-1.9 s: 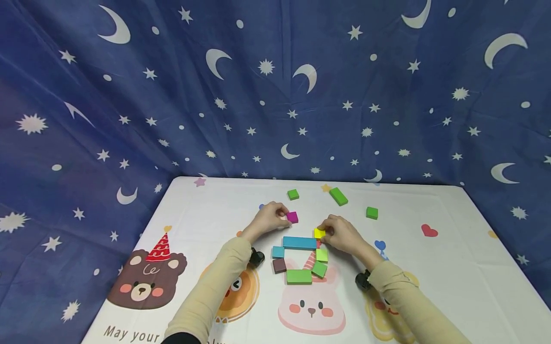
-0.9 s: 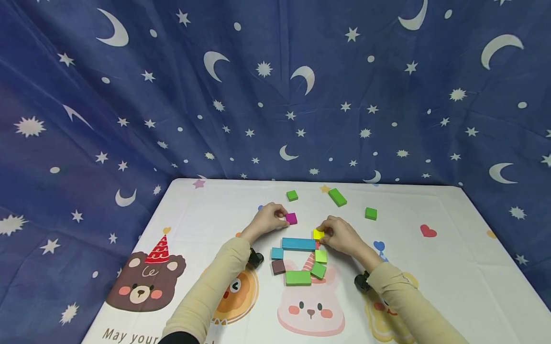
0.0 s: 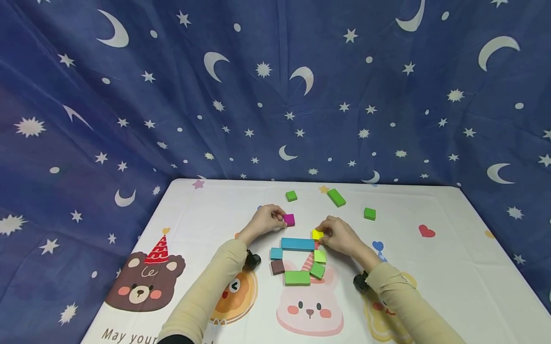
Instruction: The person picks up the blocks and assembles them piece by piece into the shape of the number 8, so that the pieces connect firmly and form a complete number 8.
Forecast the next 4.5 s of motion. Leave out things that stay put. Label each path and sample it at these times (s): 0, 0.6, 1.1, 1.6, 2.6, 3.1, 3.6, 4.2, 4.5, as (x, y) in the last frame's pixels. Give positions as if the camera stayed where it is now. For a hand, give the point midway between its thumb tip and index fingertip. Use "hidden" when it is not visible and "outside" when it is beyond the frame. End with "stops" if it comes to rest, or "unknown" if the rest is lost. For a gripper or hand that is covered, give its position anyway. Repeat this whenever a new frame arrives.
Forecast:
magenta cube block: (289, 220) (287, 223) (283, 229) (281, 232) stops
left hand: (285, 221) (282, 224) (278, 229) (276, 232) stops

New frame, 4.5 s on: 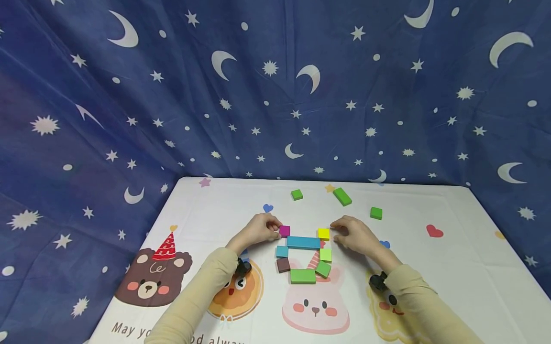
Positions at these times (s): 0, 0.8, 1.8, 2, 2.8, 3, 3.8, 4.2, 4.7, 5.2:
right hand: (332, 232) (354, 229) (378, 219) (379, 216) stops

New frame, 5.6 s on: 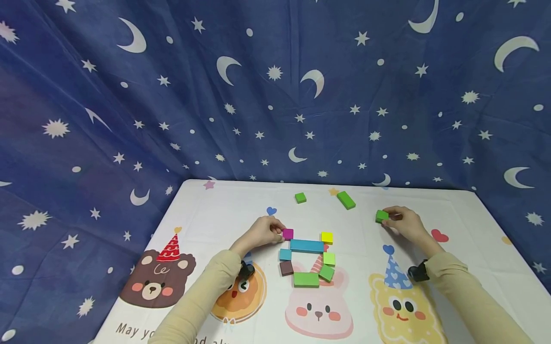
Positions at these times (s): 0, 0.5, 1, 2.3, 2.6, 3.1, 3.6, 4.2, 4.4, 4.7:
small green cube block: (381, 216) (379, 214) (374, 213) (353, 213) (348, 215) (343, 216) (336, 218) (330, 222) stops
right hand: (383, 216) (380, 214) (374, 212) (354, 214) (350, 214) (343, 216) (337, 218) (330, 221) stops

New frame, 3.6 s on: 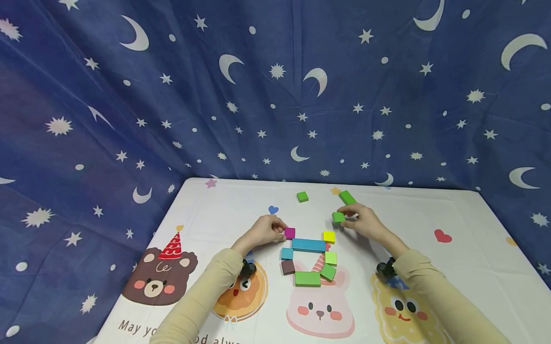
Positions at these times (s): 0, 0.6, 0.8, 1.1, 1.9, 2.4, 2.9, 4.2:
small green cube block: (338, 218) (332, 221) (330, 222) (329, 222) stops
right hand: (339, 217) (332, 220) (330, 221) stops

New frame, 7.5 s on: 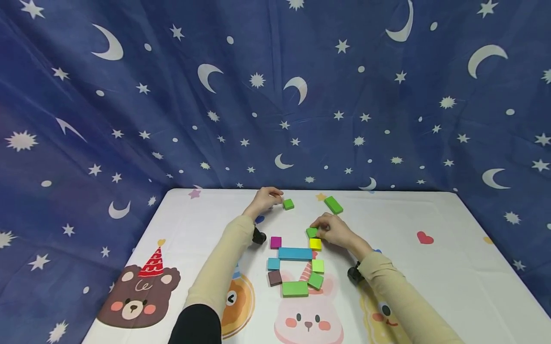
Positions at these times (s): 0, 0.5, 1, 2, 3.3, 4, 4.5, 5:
small green cube block: (288, 204) (289, 204) (288, 203) (288, 204) (283, 211) (281, 220) (277, 226) (278, 228)
left hand: (282, 197) (288, 202) (289, 204) (287, 204) (281, 211) (279, 218) (276, 224) (276, 227)

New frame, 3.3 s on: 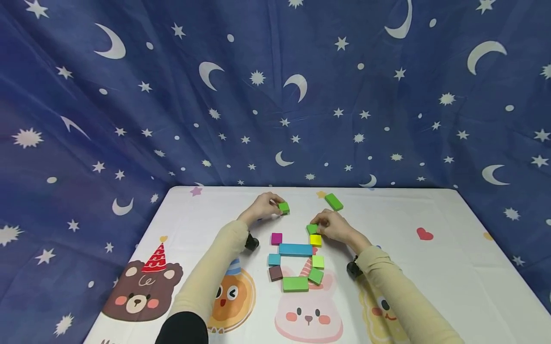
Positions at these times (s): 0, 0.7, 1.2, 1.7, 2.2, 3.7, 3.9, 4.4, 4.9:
small green cube block: (283, 207) (282, 216) (278, 222) (279, 224) stops
left hand: (282, 208) (280, 215) (277, 220) (277, 223) stops

